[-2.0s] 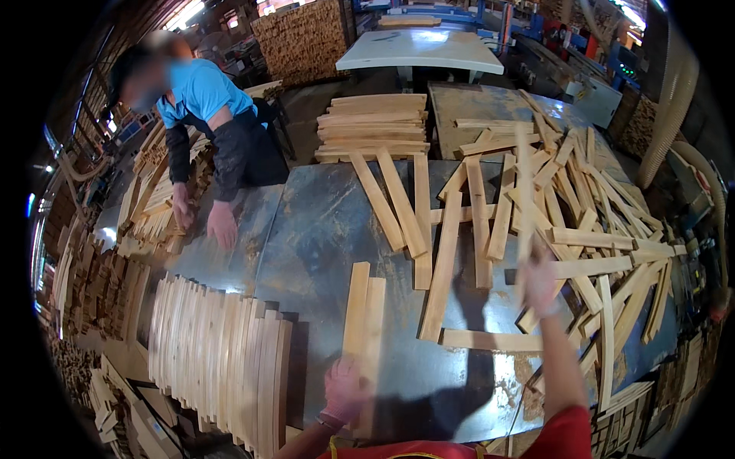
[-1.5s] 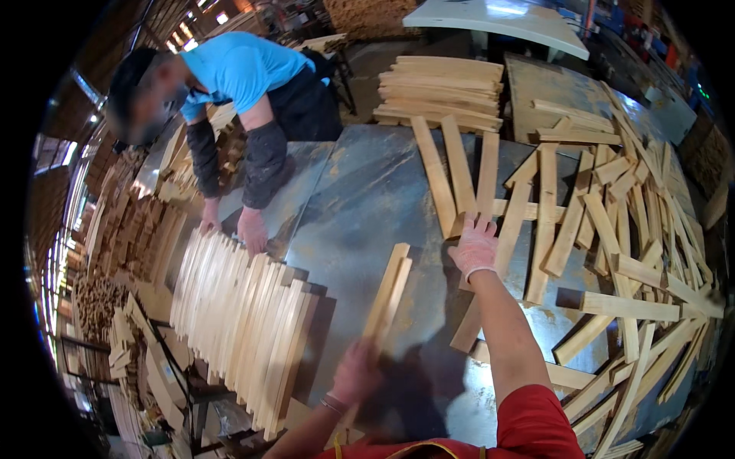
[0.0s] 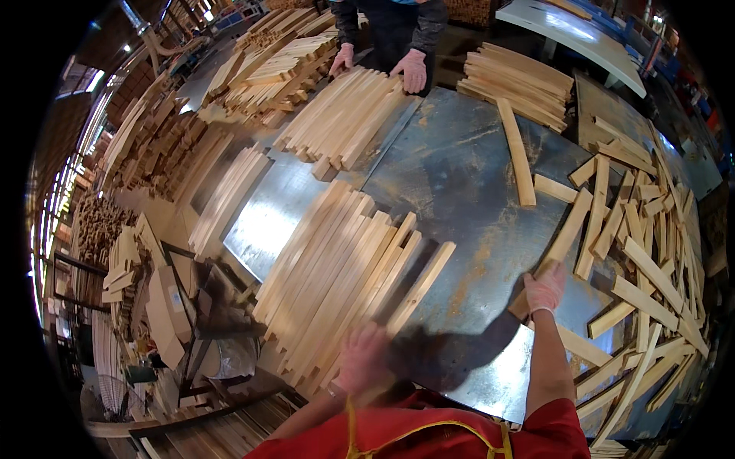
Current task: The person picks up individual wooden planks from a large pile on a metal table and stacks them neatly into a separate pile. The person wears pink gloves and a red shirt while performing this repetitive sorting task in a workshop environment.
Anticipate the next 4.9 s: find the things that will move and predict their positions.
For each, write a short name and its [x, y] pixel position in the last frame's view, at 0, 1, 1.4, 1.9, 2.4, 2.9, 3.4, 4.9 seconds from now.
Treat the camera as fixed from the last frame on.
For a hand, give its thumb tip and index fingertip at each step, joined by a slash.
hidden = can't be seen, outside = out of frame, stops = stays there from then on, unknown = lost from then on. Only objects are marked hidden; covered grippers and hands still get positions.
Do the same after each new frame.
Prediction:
wooden plank: [413, 301] [391, 282] hidden hidden hidden hidden hidden hidden
wooden plank: [555, 252] [554, 257] [554, 257] [554, 257] [554, 257] [531, 260] [505, 242] hidden
wooden plank: [578, 344] [579, 339] [562, 340] [488, 360] [506, 353] [502, 332] [485, 339] hidden
curved wooden plank: [632, 384] [632, 384] [632, 384] [632, 384] [632, 384] [632, 384] [632, 384] [633, 348]
left hand: [377, 350]/[377, 326] [401, 344]/[402, 324] [480, 365]/[489, 343] [424, 371]/[424, 366] [401, 371]/[399, 340] [469, 372]/[482, 339] [420, 380]/[420, 352] [506, 376]/[514, 350]
right hand: [529, 273]/[550, 260] [548, 325]/[554, 304] [549, 286]/[552, 262] [505, 352]/[506, 332] [547, 340]/[544, 320] [572, 275]/[578, 244] [575, 273]/[584, 240] [617, 357]/[623, 350]

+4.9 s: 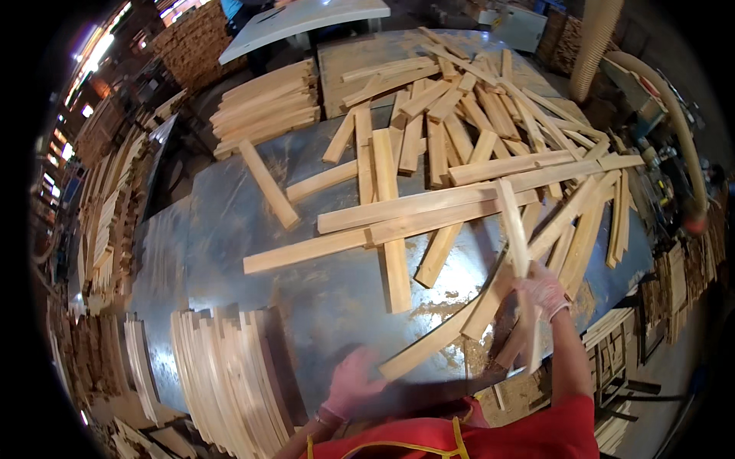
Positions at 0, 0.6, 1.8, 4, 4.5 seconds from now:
curved wooden plank: [521, 270] [281, 331] [272, 384] hidden hidden
wooden plank: hidden [375, 304] [407, 375] hidden hidden
left hand: [383, 379]/[375, 353] [308, 400]/[292, 385] [344, 409]/[322, 388] [328, 425]/[309, 406] outside
right hand: [514, 284]/[524, 268] [406, 294]/[412, 264] [416, 350]/[412, 329] [516, 257]/[521, 246] [426, 368]/[426, 363]

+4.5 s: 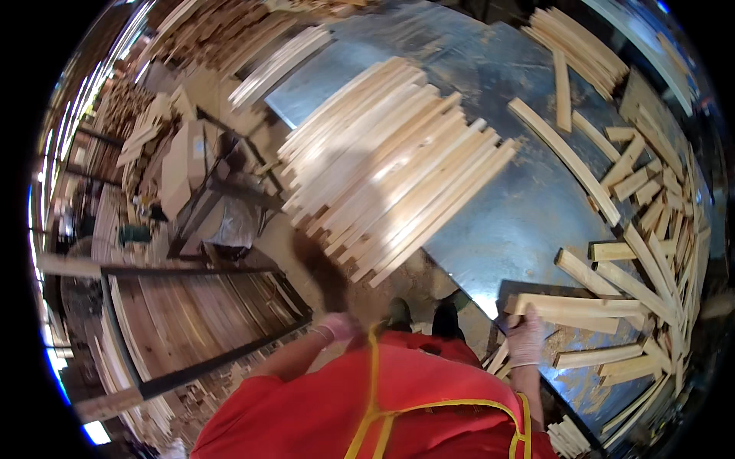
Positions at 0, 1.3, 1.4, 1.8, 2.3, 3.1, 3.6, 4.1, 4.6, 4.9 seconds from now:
wooden plank: [574, 306] [502, 297] [501, 297] [476, 231] hidden hidden hidden hidden hidden hidden
wooden plank: hidden [592, 280] [591, 282] [539, 260] [467, 235] hidden hidden hidden hidden hidden
bundle of wooden planks: [425, 201] [425, 201] [425, 201] [425, 201] [431, 215] [469, 221] [553, 88] [440, 212] [405, 202] [398, 193]
left hand: [359, 333]/[356, 329] [477, 294]/[493, 278] [476, 296]/[487, 280] [459, 270]/[452, 264] [326, 245]/[331, 244] [458, 213]/[436, 205] [514, 134]/[488, 85] [391, 211]/[402, 200] [321, 238]/[324, 245] [308, 212]/[320, 213]
right hand: [531, 304]/[529, 301] [589, 294]/[600, 278] [600, 301]/[605, 287] [544, 258]/[539, 250] [468, 244]/[478, 236] [505, 218]/[513, 213] [601, 169]/[622, 157] [474, 270]/[489, 249] [464, 250]/[479, 234] [469, 255]/[483, 244]

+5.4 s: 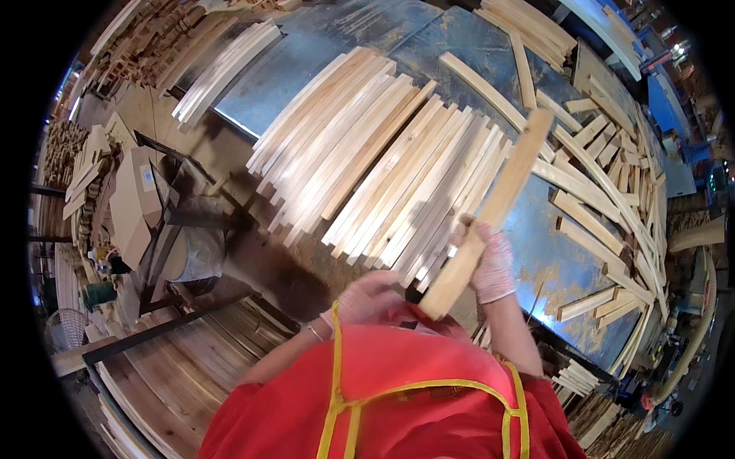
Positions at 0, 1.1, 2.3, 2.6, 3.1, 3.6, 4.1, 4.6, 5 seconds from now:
wooden plank: [523, 69] [523, 69] [523, 69] [523, 69] [523, 69] [523, 69] [523, 69] [523, 69] [494, 49]
curved wooden plank: [494, 99] [494, 99] [494, 99] [494, 99] [494, 99] [494, 99] [418, 74] [530, 83] [535, 115]
bundle of wooden planks: [413, 189] [440, 179] [332, 117] stops
wooden plank: [490, 212] [429, 55] stops
pair of wooden planks: hidden hidden [520, 97] [520, 97] [519, 108] [434, 88] [358, 109] stops
left hand: [398, 299]/[403, 282] [412, 224]/[399, 193] [262, 129]/[254, 127] [267, 139]/[256, 117] [369, 188]/[372, 158] [415, 160]/[422, 155] [326, 182]/[321, 151] [445, 88]/[447, 70] [471, 62]/[467, 49]
right hand: [476, 223]/[468, 216] [457, 197]/[470, 190] [333, 132]/[354, 139] [423, 99]/[432, 93] [544, 150]/[554, 125] [428, 134]/[423, 126] [426, 112]/[439, 105] [528, 142]/[517, 131] [513, 175]/[508, 175]

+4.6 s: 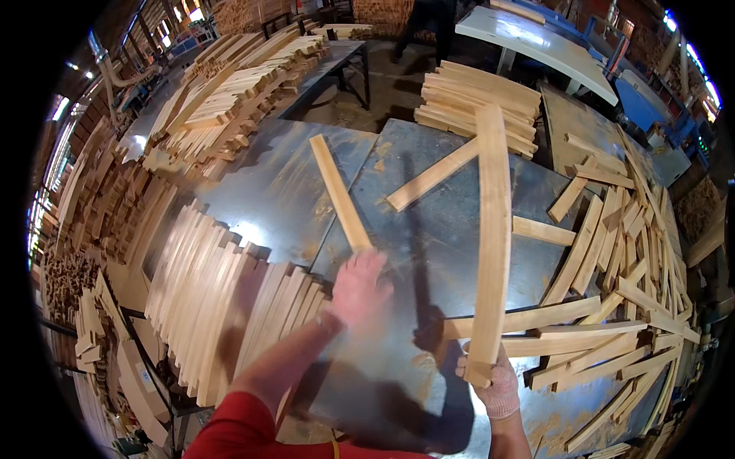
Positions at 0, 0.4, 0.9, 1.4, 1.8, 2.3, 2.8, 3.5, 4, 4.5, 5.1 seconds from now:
wooden plank: [436, 173] [445, 165] [334, 191] [394, 348] [346, 363] [318, 381] hidden hidden hidden hidden hidden
curved wooden plank: [493, 241] [514, 273] [504, 283] [652, 359] [652, 359] [652, 359] [607, 262] [484, 387] [380, 430] hidden hidden
wooden plank: [341, 195] [341, 195] [344, 213] [379, 344] [339, 366] [307, 377] hidden hidden hidden hidden hidden
wooden plank: hidden hidden hidden [552, 355] [552, 355] [565, 355] [505, 372] [398, 372] [357, 367] [332, 388] hidden
wooden plank: hidden hidden hidden hidden hidden hidden [536, 382] [536, 382] [536, 382] [499, 381] [356, 363]
wooden plank: hidden hidden hidden hidden [527, 318] [527, 318] [527, 318] [527, 318] [527, 318] [527, 318] [488, 344]
left hand: [386, 286]/[383, 257] [417, 207]/[408, 187] [365, 240]/[344, 220] [366, 429]/[352, 398] [312, 428]/[302, 399] [382, 432]/[380, 403] [444, 406]/[454, 375] [373, 449]/[379, 429] [347, 415]/[331, 398] [448, 424]/[446, 404] [327, 409]/[323, 398]
right hand: [491, 368]/[480, 337] [487, 371]/[485, 355] [480, 369]/[483, 354] [361, 438]/[372, 422] [327, 397]/[338, 390] [504, 364]/[506, 342] [571, 267]/[583, 250] [470, 404]/[483, 380] [451, 412]/[462, 380] [499, 378]/[494, 353] [526, 373]/[531, 346]

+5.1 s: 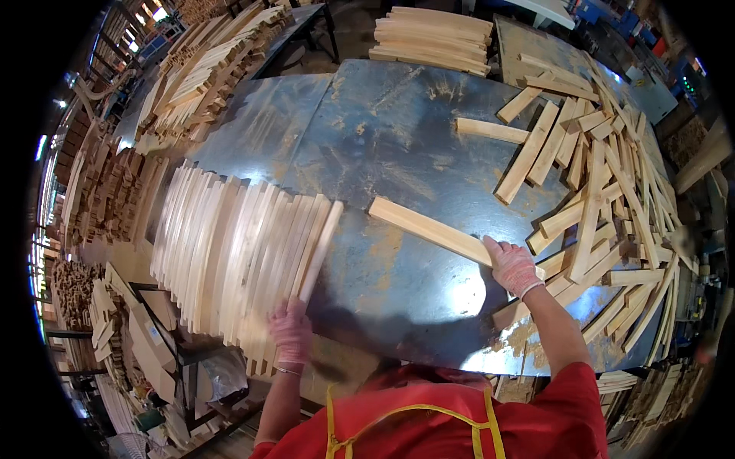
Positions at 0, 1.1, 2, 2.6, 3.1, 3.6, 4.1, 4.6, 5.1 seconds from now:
wooden plank: [588, 210] [550, 232] [343, 275] [314, 289] hidden hidden hidden hidden hidden
wooden plank: hidden [555, 280] [451, 294] [328, 287] hidden hidden hidden hidden hidden
wooden plank: hidden hidden [558, 261] [558, 261] [538, 279] [508, 291] [350, 293] [327, 297] hidden
wooden plank: hidden [590, 309] [590, 309] [590, 309] [590, 309] [534, 304] [361, 288] [338, 301] hidden
wooden plank: hidden hidden hidden hidden hidden [592, 218] [592, 218] [592, 218] [527, 273]
left hand: [300, 314]/[294, 301] [397, 315]/[392, 281] [329, 345]/[319, 324] [339, 358]/[326, 331] [444, 331]/[448, 301] [450, 349]/[450, 329] [362, 373]/[349, 343] [384, 364]/[377, 338] [481, 336]/[482, 302]
right hand: [490, 266]/[489, 238] [525, 278]/[546, 255] [468, 288]/[482, 264] [388, 294]/[384, 267] [514, 288]/[513, 277] [511, 319]/[527, 303] [345, 331]/[364, 317] [578, 249]/[576, 252] [567, 270]/[562, 265]

